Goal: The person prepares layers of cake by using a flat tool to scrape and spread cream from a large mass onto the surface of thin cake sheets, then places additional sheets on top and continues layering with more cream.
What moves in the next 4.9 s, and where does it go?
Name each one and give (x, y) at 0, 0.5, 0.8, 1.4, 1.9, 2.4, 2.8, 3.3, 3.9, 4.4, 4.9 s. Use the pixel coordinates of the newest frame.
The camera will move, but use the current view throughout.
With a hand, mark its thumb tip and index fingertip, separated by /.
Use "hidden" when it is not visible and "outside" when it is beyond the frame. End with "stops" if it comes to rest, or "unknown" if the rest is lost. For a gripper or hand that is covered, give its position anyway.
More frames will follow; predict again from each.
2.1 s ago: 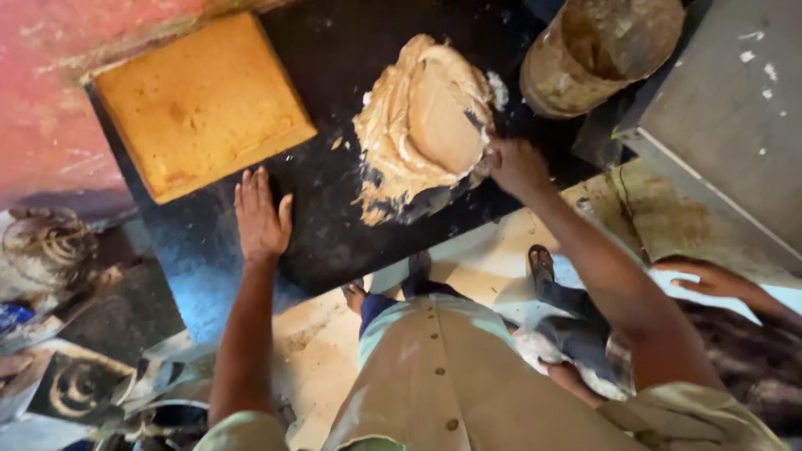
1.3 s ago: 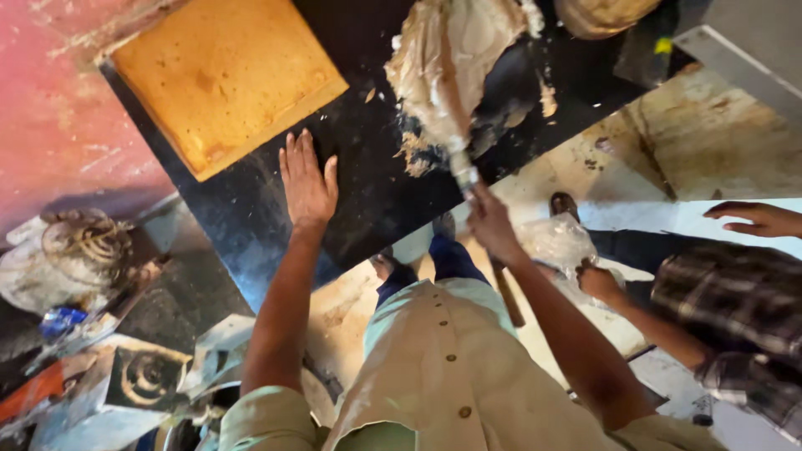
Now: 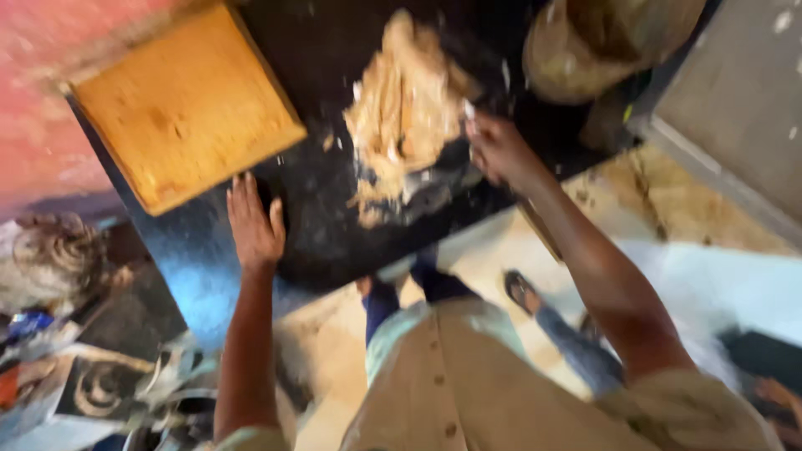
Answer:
long palette knife with wooden handle: (469, 113) (467, 134) (493, 92) (517, 113) (508, 130) (443, 123) (470, 128) (512, 135) (588, 148) (439, 175) (458, 161)
left hand: (278, 200)/(248, 175) (277, 201)/(245, 176) (276, 201)/(243, 176) (276, 195)/(242, 168) (284, 183)/(249, 159) (302, 172)/(271, 145) (334, 200)/(316, 176) (330, 241)/(286, 218) (337, 318)/(285, 299) (302, 250)/(265, 216) (291, 211)/(265, 176)
right hand: (471, 120)/(463, 118) (497, 164)/(469, 129) (505, 113)/(500, 94) (545, 135)/(524, 106) (518, 167)/(510, 154) (460, 123)/(461, 112) (419, 124)/(420, 116) (405, 193)/(406, 184) (565, 181)/(564, 166) (467, 203)/(453, 181) (481, 189)/(485, 184)

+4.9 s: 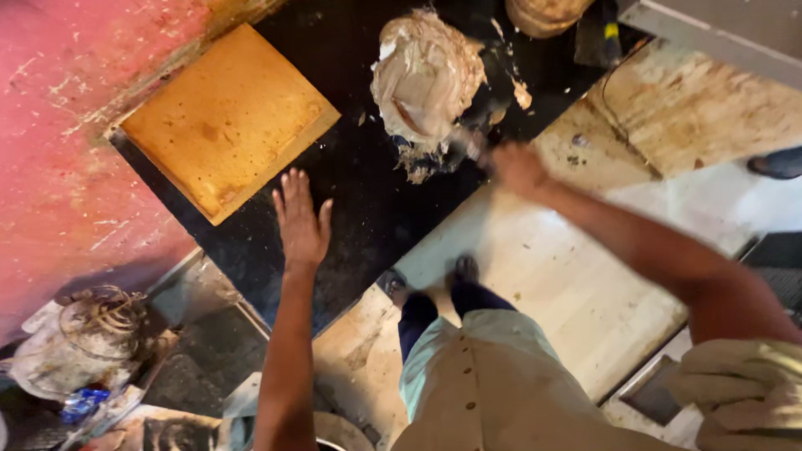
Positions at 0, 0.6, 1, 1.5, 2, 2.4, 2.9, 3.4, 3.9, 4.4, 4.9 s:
long palette knife with wooden handle: (464, 139) (474, 98) (483, 66) (471, 121) (555, 127) (439, 205) (526, 65) (473, 105) (451, 149) (586, 5) (489, 148)
left hand: (327, 203)/(300, 176) (328, 197)/(298, 172) (322, 195)/(292, 169) (321, 203)/(290, 176) (321, 205)/(291, 178) (323, 198)/(296, 173) (326, 194)/(296, 170) (324, 196)/(294, 172) (318, 193)/(286, 168) (337, 196)/(305, 167) (339, 186)/(307, 159)

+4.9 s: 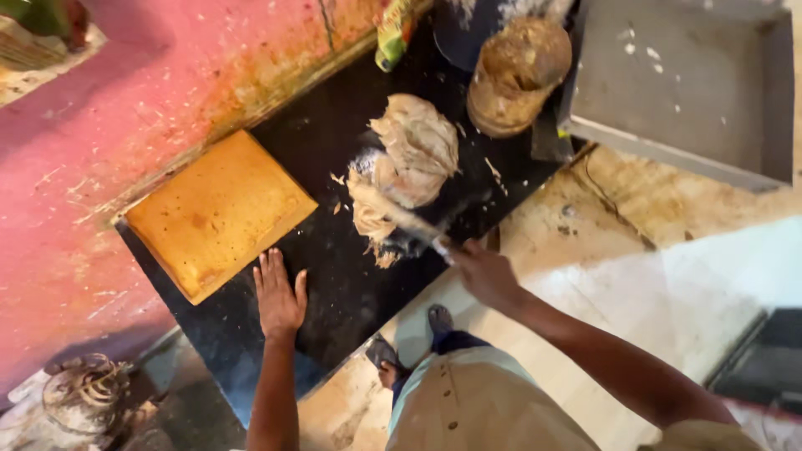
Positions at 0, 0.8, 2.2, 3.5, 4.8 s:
long palette knife with wooden handle: (431, 236) (438, 177) (434, 182) hidden (419, 227)
left hand: (304, 275)/(276, 253) (310, 269)/(289, 242) (313, 244)/(286, 220) (308, 258)/(276, 242) (313, 254)/(280, 235)
right hand: (462, 271)/(441, 246) (455, 194)/(446, 184) (443, 201)/(443, 196) (479, 212)/(465, 207) (439, 235)/(429, 223)

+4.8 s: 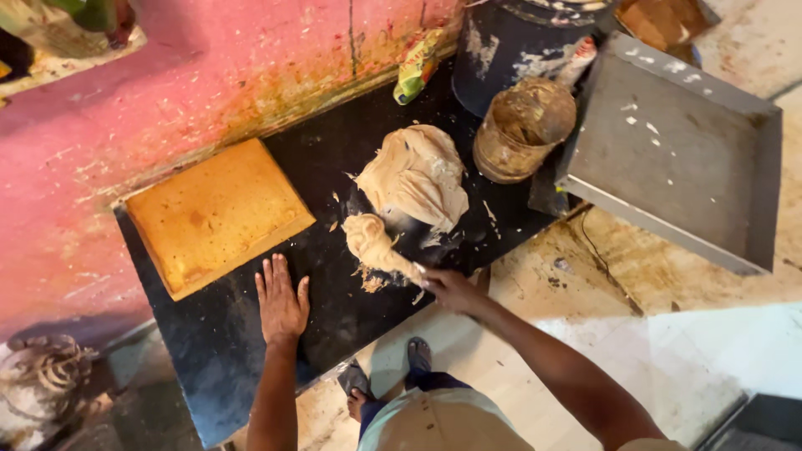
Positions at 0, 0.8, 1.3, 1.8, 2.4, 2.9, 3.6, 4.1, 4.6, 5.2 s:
long palette knife with wooden handle: (411, 271) (425, 242) (435, 205) (452, 197) (437, 201) (430, 206) (455, 233) (389, 296) (371, 275) (423, 227)
left hand: (306, 279)/(280, 256) (300, 271)/(278, 250) (292, 275)/(270, 253) (289, 281)/(267, 260) (283, 288)/(260, 267) (287, 286)/(262, 265) (289, 282)/(262, 262) unknown
right hand: (429, 281)/(421, 268) (431, 266)/(424, 240) (441, 227)/(436, 215) (454, 220)/(453, 220) (451, 222)/(439, 208) (444, 223)/(442, 223) (470, 257)/(463, 235) (399, 332)/(398, 309) (388, 304)/(381, 291) (439, 265)/(427, 230)

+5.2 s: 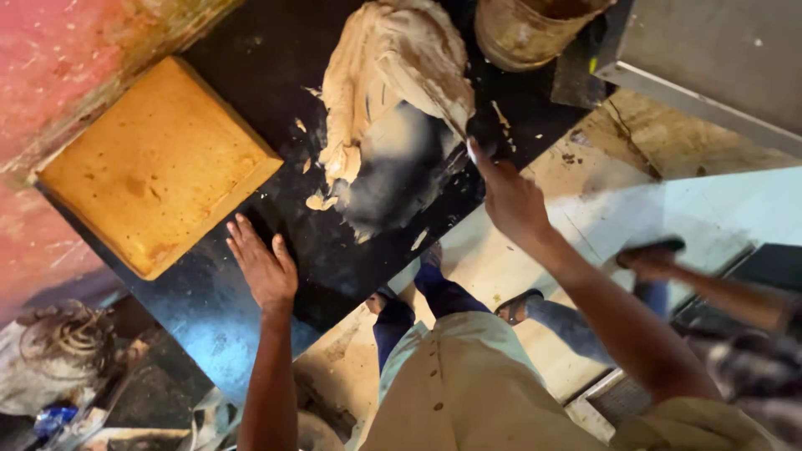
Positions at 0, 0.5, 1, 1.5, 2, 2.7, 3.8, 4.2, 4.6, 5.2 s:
long palette knife with wooden handle: (464, 138) (395, 135) (454, 223) (459, 148) (393, 232) (461, 119) (430, 215) (441, 93) (473, 75) (474, 153)
right hand: (488, 183)/(472, 143) (409, 156)/(397, 132) (485, 243)/(467, 219) (481, 183)/(463, 146) (420, 258)/(415, 229) (487, 152)/(468, 115) (453, 233)/(449, 226) (461, 124)/(452, 117) (486, 105)/(480, 101) (501, 187)/(488, 142)

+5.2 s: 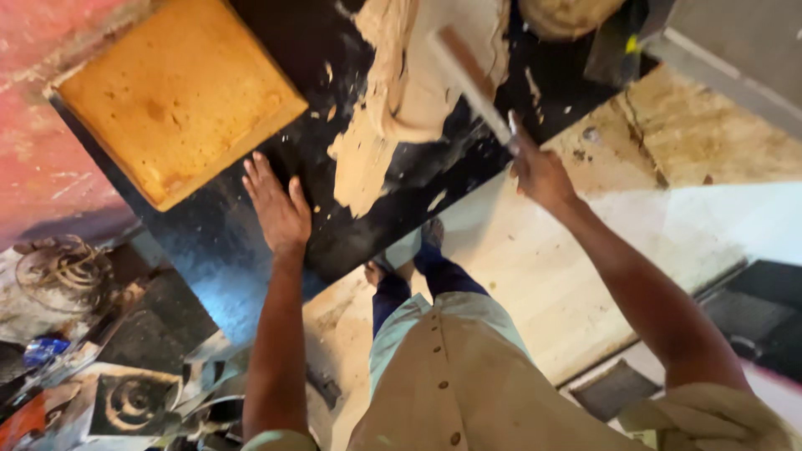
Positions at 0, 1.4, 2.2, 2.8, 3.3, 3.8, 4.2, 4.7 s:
long palette knife with wooden handle: (499, 128) (519, 97) (410, 242) (505, 77) (393, 208) (416, 233) (513, 91) (380, 205)
left hand: (295, 181)/(258, 159) (273, 184)/(236, 160) (267, 191)/(230, 166) (270, 182)/(232, 157) (266, 186)/(225, 164) (232, 193)/(192, 170) (243, 190)/(202, 168) (233, 197)/(193, 172)
right hand: (521, 164)/(515, 118) (538, 137)/(524, 98) (431, 260)/(423, 240) (533, 120)/(514, 76) (411, 244)/(410, 210) (445, 251)/(428, 246) (533, 140)/(519, 93) (409, 230)/(399, 197)

